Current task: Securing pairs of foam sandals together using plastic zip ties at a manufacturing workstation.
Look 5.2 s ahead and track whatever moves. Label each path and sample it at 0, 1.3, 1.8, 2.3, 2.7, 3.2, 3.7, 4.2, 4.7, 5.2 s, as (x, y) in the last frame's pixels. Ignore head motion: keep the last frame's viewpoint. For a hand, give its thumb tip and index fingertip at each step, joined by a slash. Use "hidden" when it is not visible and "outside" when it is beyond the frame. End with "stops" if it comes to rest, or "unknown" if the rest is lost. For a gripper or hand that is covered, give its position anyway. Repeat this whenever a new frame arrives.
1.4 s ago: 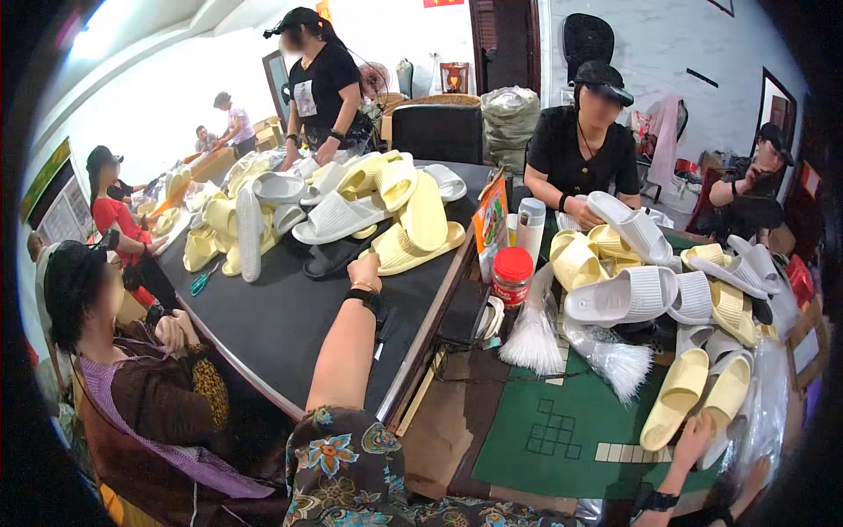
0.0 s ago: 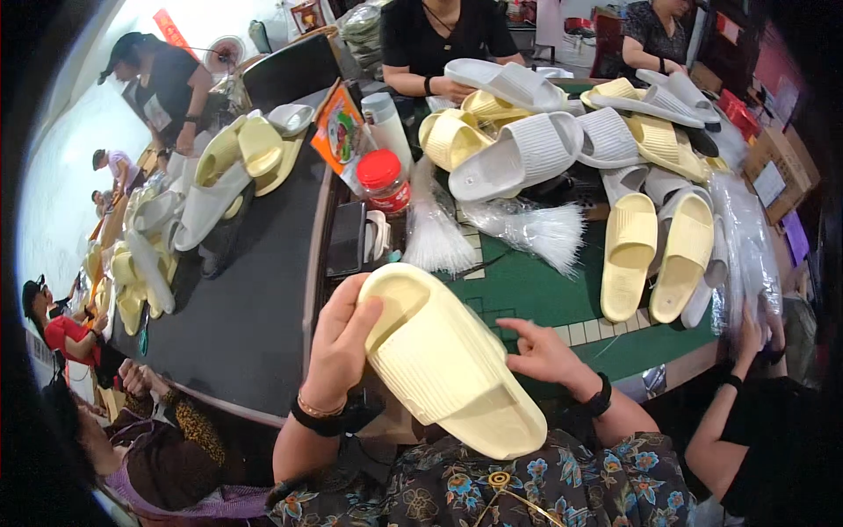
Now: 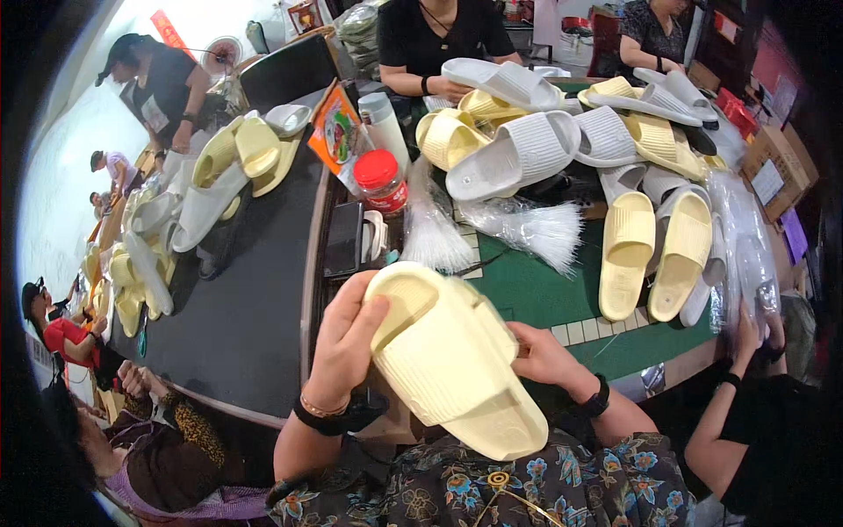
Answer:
yellow foam sandal (right foot): (493, 327) (505, 329) (505, 329) (505, 329) (502, 327) (503, 331) (502, 347) stops
thin clear zip tie: hidden (482, 338) (448, 343) (463, 416) (466, 348) (478, 341) (467, 292) stops
left hand: (377, 299)/(388, 281) (457, 351)/(451, 327) (404, 336)/(416, 345) (452, 405)/(443, 422) (445, 359)/(428, 367) (474, 367)/(470, 348) (402, 288)/(389, 284) (418, 287)/(416, 285) (449, 291)/(446, 288) (452, 297)/(452, 292)
right hand: (499, 360)/(497, 324) (521, 339)/(522, 331) (522, 348)/(520, 343) (490, 420)/(480, 417) (504, 358)/(499, 353) (515, 336)/(505, 331) (523, 274)/(531, 275) (512, 274)/(515, 273) (470, 294)/(474, 291) unknown

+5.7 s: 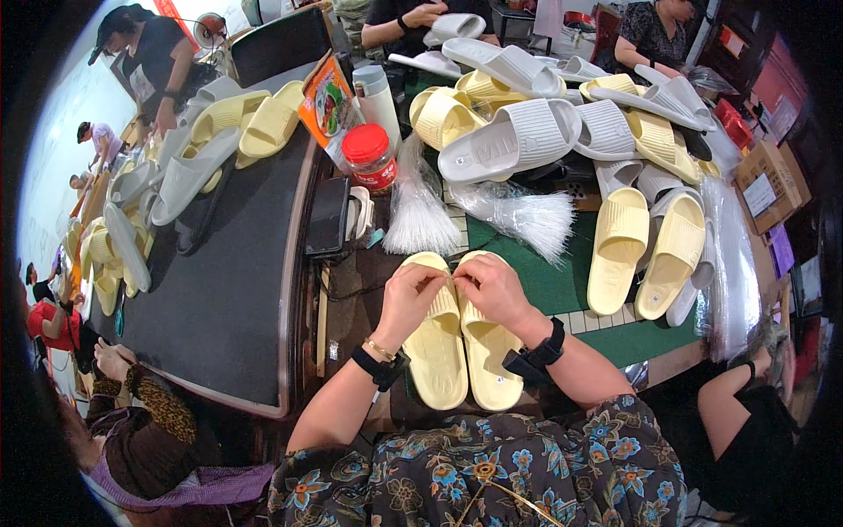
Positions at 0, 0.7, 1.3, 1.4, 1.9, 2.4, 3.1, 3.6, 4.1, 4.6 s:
yellow foam sandal (left foot): (433, 335) (433, 335) (433, 335) (433, 335) (433, 335) (433, 335) (433, 335) (433, 335) (678, 196) (627, 234)
yellow foam sandal (right foot): (489, 336) (489, 336) (489, 336) (489, 336) (489, 336) (489, 336) (495, 328) (565, 297) (728, 190) (699, 224)
left hand: (440, 281)/(439, 276) (449, 282)/(442, 277) (452, 282)/(448, 279) (454, 281)/(449, 279) (431, 264)/(426, 263) (193, 212)/(201, 213) (194, 187)/(191, 188) (179, 208)/(183, 206) (169, 203)/(175, 206) (171, 205)/(165, 208)
right hand: (458, 281)/(462, 277) (462, 281)/(465, 277) (466, 281)/(468, 278) (466, 282)/(470, 279) (490, 268)/(490, 264) (714, 225)/(714, 217) (525, 323)/(542, 307) (584, 291)/(590, 282) (737, 195)/(745, 194) (687, 255)/(696, 251)

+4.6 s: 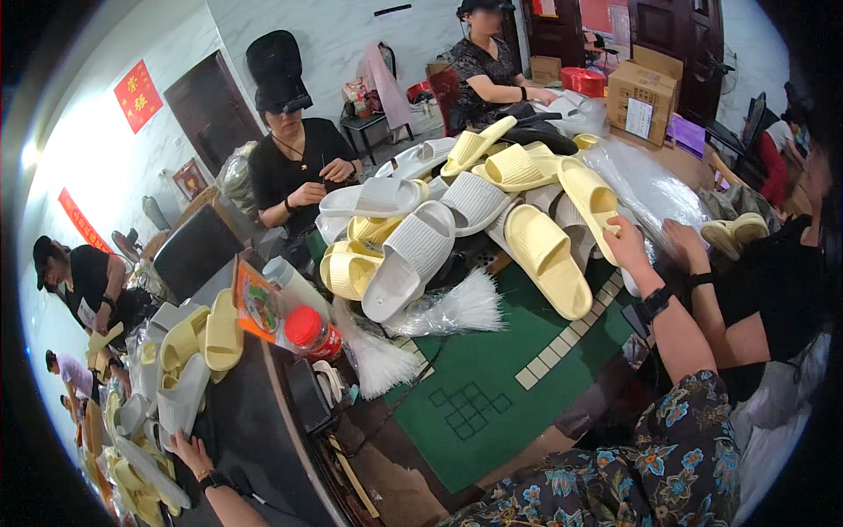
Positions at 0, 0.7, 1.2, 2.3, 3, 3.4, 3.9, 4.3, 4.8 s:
yellow foam sandal (right foot): (593, 207) (583, 223) stops
grey foam sandal (left foot): (182, 399) (180, 409) (218, 460) (434, 432) (440, 435) (453, 431) stops
grey foam sandal (right foot): hidden hidden (189, 403) (483, 401) (501, 393) stops
thin clear zip tie: hidden hidden hidden hidden hidden (470, 401) (478, 424) (480, 425) (466, 448)
left hand: (176, 428)/(170, 432) (164, 444)/(172, 445) (161, 497)/(160, 490) (431, 442)/(388, 404) (431, 440)/(392, 418) (448, 440)/(433, 426) (502, 430)/(502, 433) (512, 434)/(515, 435) (429, 448)/(435, 448)
right hand: (606, 232)/(612, 222) (608, 231)/(605, 222) (538, 271)/(531, 264) (503, 395)/(502, 341) (518, 386)/(518, 350) (511, 373)/(506, 366) (474, 415)/(463, 421) (469, 413)/(457, 411) (523, 431)/(519, 429)

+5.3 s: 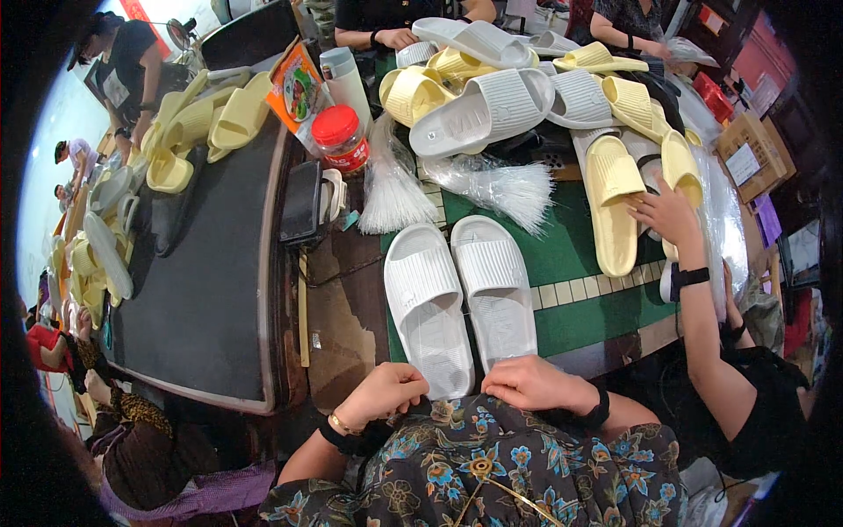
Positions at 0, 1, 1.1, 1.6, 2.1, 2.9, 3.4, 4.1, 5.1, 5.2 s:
thin clear zip tie: (454, 394) (452, 281) (451, 274) (446, 247) (446, 246) (457, 233) (456, 228) (457, 224) (434, 259) (432, 259)
left hand: (427, 386)/(424, 396) (387, 281)/(382, 273) (379, 264)/(371, 259) (389, 250)/(383, 248) (439, 252)/(435, 245) (455, 241)/(450, 243) (457, 234)/(457, 230) (462, 229)/(458, 228) (434, 265)/(431, 260) (429, 266)/(427, 262)
right hand: (490, 394)/(488, 390) (521, 289)/(517, 276) (524, 254)/(524, 246) (507, 228)/(513, 230) (451, 243)/(454, 239) (468, 232)/(473, 232) (454, 231)/(461, 233) (454, 225)/(463, 227) (445, 261)/(449, 257) (441, 262)/(444, 258)

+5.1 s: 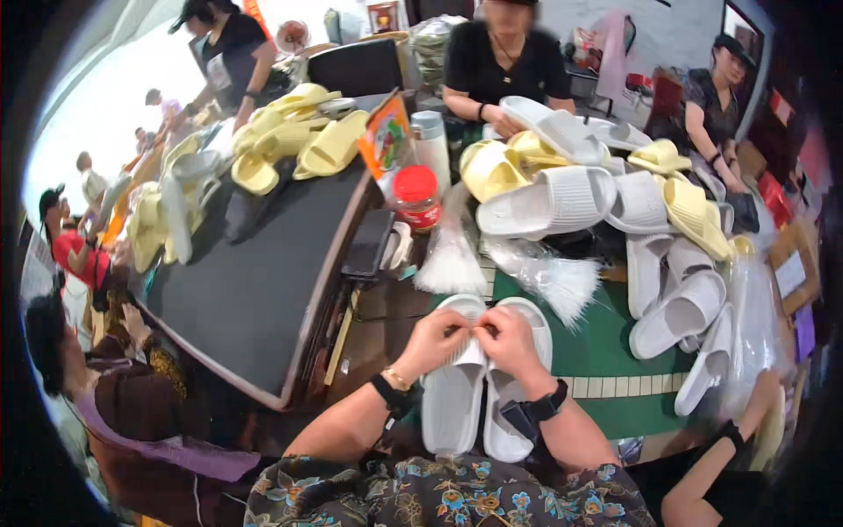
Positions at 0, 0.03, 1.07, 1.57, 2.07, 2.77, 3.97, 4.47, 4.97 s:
grey foam sandal (left foot): (452, 382) (452, 382) (452, 382) (452, 382) (452, 382) (459, 372) (641, 311) stops
grey foam sandal (right foot): (514, 389) (514, 389) (514, 389) (514, 389) (510, 372) (518, 351) (690, 338) stops
black foam sandal (left foot): (250, 211) (250, 211) (250, 211) (250, 211) (231, 214) (255, 262) (451, 365) (440, 382) (437, 379)
black foam sandal (right foot): (213, 196) (213, 196) (213, 196) (213, 196) (226, 202) (252, 213) (529, 364) (496, 382) (497, 390)
thin clear zip tie: (473, 325) (471, 325) (483, 317) (501, 323) hidden hidden hidden hidden hidden
left hand: (472, 330)/(471, 325) (467, 330)/(466, 326) (481, 322)/(478, 317) (252, 196)/(258, 196) (221, 218)/(224, 217) (192, 260)/(182, 254) (426, 364)/(429, 318) (422, 374)/(419, 340) (435, 395)/(440, 382)
right hand: (483, 330)/(487, 327) (478, 330)/(482, 327) (487, 324)/(492, 322) (498, 326)/(502, 325) (500, 359)/(505, 355) (481, 367)/(499, 374) (532, 380)/(570, 335) (525, 385)/(526, 350) (558, 329)/(567, 310)

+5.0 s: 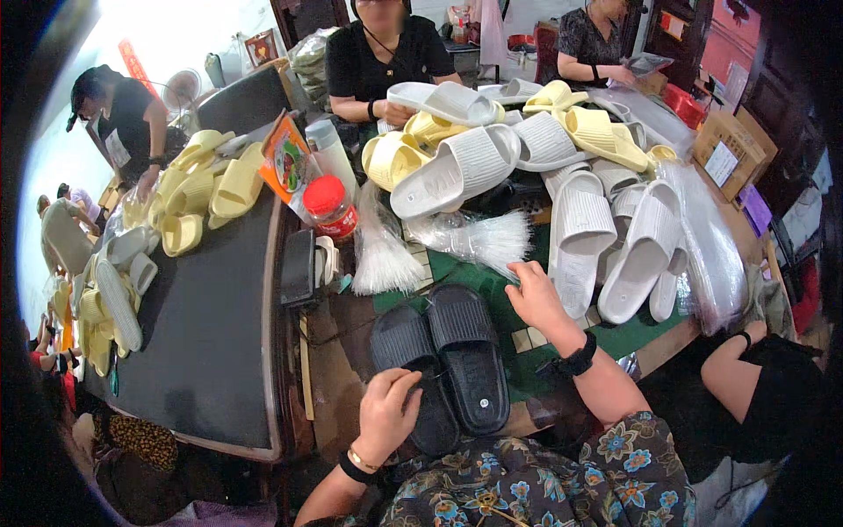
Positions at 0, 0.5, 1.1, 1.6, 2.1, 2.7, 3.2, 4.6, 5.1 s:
thin clear zip tie: hidden (521, 251) (528, 274) (492, 308) (476, 300) (443, 362) (410, 420) (464, 407) (488, 423)
left hand: (417, 392)/(416, 377) (432, 410)/(433, 400) (457, 389)/(460, 372) (487, 330)/(490, 311) (473, 318)/(473, 311) (414, 475)/(420, 474) (375, 408)/(377, 406) (441, 420)/(443, 411) (453, 439)/(464, 423)
right hand: (510, 289)/(512, 269) (517, 265)/(519, 268) (536, 289)/(541, 292) (501, 327)/(503, 331) (481, 275)/(471, 252) (481, 277)/(461, 257) (491, 338)/(482, 320) (490, 411)/(502, 413) (508, 426)/(521, 427)

